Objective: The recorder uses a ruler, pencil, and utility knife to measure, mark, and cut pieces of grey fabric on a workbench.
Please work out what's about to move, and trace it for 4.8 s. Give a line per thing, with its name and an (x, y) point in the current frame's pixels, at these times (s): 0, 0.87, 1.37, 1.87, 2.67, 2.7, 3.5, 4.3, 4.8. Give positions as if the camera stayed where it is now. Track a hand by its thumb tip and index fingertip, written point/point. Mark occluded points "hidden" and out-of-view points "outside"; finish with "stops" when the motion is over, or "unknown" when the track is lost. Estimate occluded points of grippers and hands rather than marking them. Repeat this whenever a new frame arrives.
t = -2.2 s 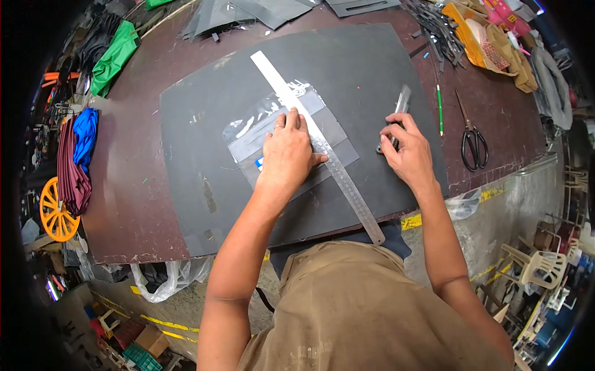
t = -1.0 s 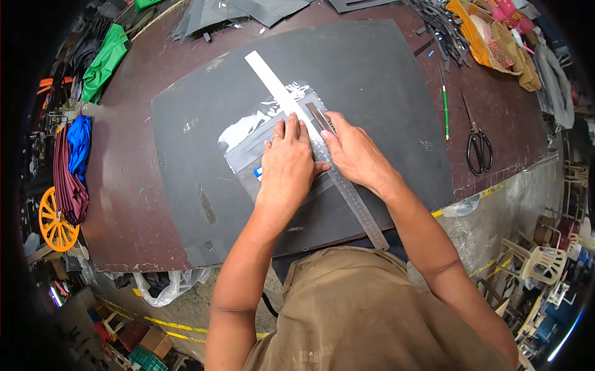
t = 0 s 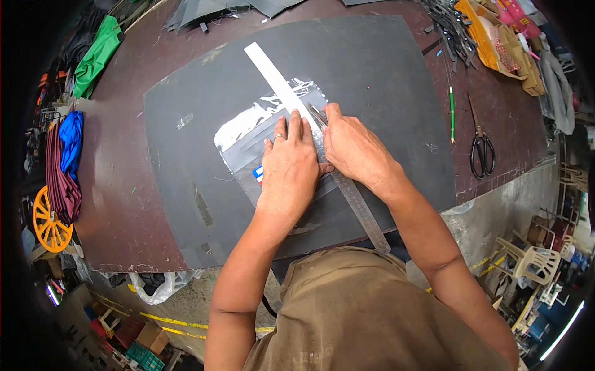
black and red utility knife: (320, 120) (309, 115) hidden hidden (314, 126) (316, 127) (417, 129) (314, 47) (313, 56)
left hand: (325, 168)/(301, 120) (319, 158)/(296, 119) (322, 170)/(298, 124) (324, 173)/(300, 126) (324, 177)/(299, 128) (325, 177)/(300, 128) (319, 173)/(291, 126) (312, 161)/(287, 114) (324, 154)/(300, 111)
right hand: (327, 128)/(332, 117) (318, 135)/(327, 123) (319, 133)/(326, 126) (326, 137)/(327, 126) (329, 141)/(331, 129) (329, 141)/(331, 129) (420, 137)/(423, 118) (305, 21)/(296, 39) (311, 32)/(300, 44)

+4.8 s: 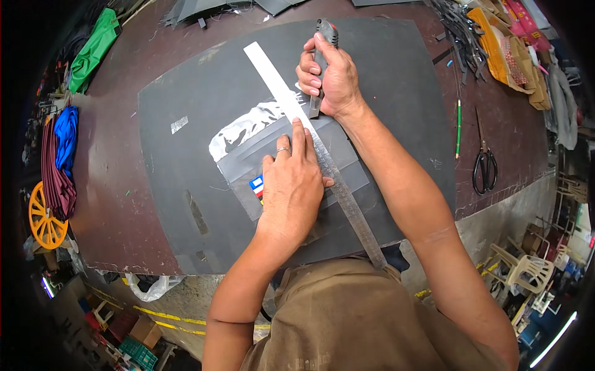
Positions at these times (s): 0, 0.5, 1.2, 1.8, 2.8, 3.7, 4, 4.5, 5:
black and red utility knife: (321, 65) (316, 65) (315, 65) (298, 54) (285, 46) (399, 104) (403, 118) (408, 140) (408, 140)
long steel ruler: (320, 151) (320, 151) (320, 151) (320, 151) (320, 151) (320, 151) (320, 151) (317, 167) (367, 155)
right hand: (319, 35)/(305, 49) (312, 35)/(299, 51) (311, 35)/(298, 52) (277, 52)/(285, 67) (259, 45)/(266, 63) (438, 186)/(456, 172) (442, 220)/(468, 197) (380, 368)/(406, 351) (452, 325)/(468, 315)

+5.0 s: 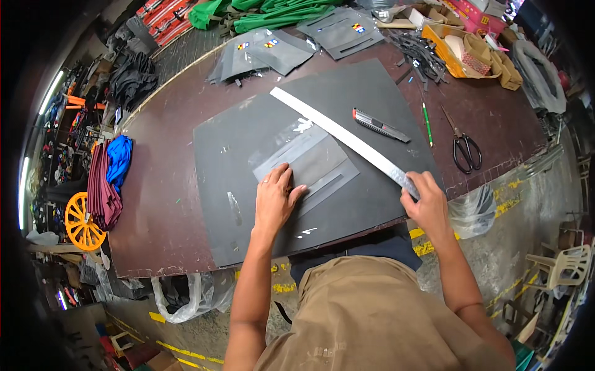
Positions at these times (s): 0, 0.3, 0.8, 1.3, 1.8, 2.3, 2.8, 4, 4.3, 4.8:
black and red utility knife: (380, 126) (380, 126) (380, 126) (380, 126) (380, 126) (380, 126) (380, 126) (368, 137) (366, 131) (317, 184)
grey fabric panel with colourful logo: (307, 170) (307, 198) (315, 202) (310, 189) (320, 186) (320, 186) (334, 178) (281, 178) (278, 184) (278, 184)
left hand: (306, 188)/(291, 169) (305, 226)/(284, 205) (273, 177)/(267, 166) (260, 192)/(261, 194) (259, 192)/(261, 195) (260, 192)/(262, 195) (275, 188)/(276, 190) (276, 215)/(278, 219) (269, 218)/(260, 212) (270, 220)/(260, 209)
right hand: (407, 191)/(410, 175) (390, 191)/(393, 177) (318, 224)/(317, 200) (314, 192)/(308, 182) (272, 208)/(272, 200) (269, 206)/(272, 199) (285, 196)/(287, 193) (350, 137)/(363, 129) (344, 134)/(368, 118) (292, 185)/(293, 177)

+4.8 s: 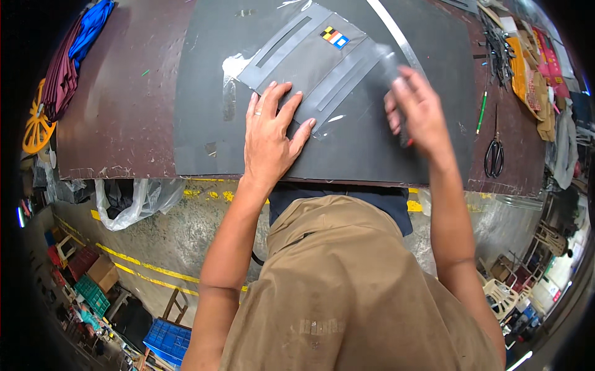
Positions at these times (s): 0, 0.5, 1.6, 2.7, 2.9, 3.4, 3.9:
black and red utility knife: (398, 97) (354, 133) (340, 124) (336, 121) (388, 104) (467, 93) (463, 97)
grey fabric panel with colourful logo: (310, 69) (316, 65) (316, 65) (316, 65) (316, 65) (316, 65) (322, 59)
left hand: (312, 122)/(301, 97) (313, 119)/(304, 93) (312, 115)/(304, 89) (316, 119)/(307, 90) (323, 124)/(314, 94) (330, 141)/(307, 118) (333, 114)/(312, 103)
right hand: (396, 83)/(390, 71) (351, 135)/(345, 118) (346, 128)/(342, 106) (354, 133)/(350, 107) (419, 125)/(421, 93) (480, 98)/(492, 86) (377, 123)/(397, 84)

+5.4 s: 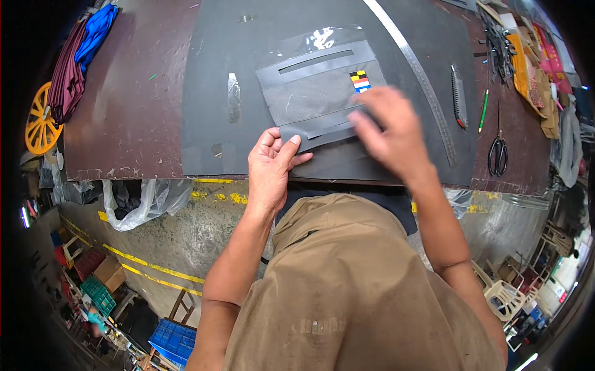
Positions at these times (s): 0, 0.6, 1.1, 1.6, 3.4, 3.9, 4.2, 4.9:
black and red utility knife: (458, 96) (459, 80) (372, 118) (345, 124) (367, 112) (468, 100) (461, 104) (461, 104)
grey fabric panel with colourful logo: (324, 96) (334, 90) (328, 73) (323, 69) (333, 67) (333, 67) (333, 67) (335, 82)
left hand: (297, 135)/(294, 129) (314, 142)/(303, 143) (323, 132)/(313, 97) (323, 116)/(307, 86) (335, 133)/(316, 97) (325, 147)/(304, 127) (321, 129)/(300, 114) (329, 138)/(321, 122)
right hand: (362, 116)/(366, 98) (456, 77)/(464, 77) (375, 125)/(373, 115) (348, 132)/(349, 110) (395, 152)/(397, 121) (479, 110)/(490, 99) (395, 105)/(401, 78) (348, 143)/(344, 126)

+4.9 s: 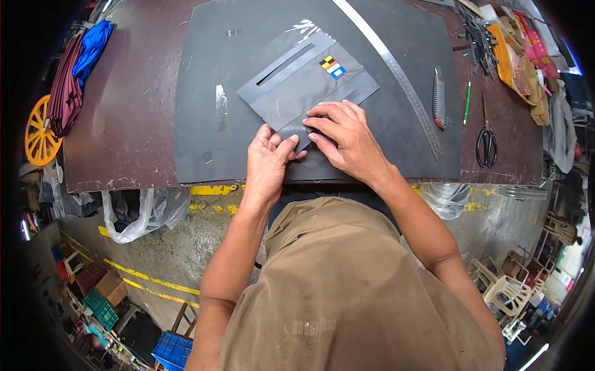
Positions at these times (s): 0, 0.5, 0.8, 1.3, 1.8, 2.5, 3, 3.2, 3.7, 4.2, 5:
left hand: (296, 135)/(289, 123) (292, 135)/(285, 128) (289, 135)/(282, 130) (291, 135)/(276, 139) (294, 130)/(284, 127) (293, 124)/(287, 120) (297, 124)/(290, 119) (298, 125)/(291, 116) (298, 127)/(291, 118) (301, 131)/(290, 115) (308, 112)/(294, 101)
right hand: (313, 139)/(307, 124) (308, 133)/(304, 127) (308, 137)/(304, 127) (307, 133)/(305, 127) (306, 134)/(304, 127) (319, 129)/(316, 122) (310, 130)/(313, 125) (308, 130)/(312, 126) (307, 129)/(310, 123) (310, 126)/(312, 118) (399, 119)/(404, 110)

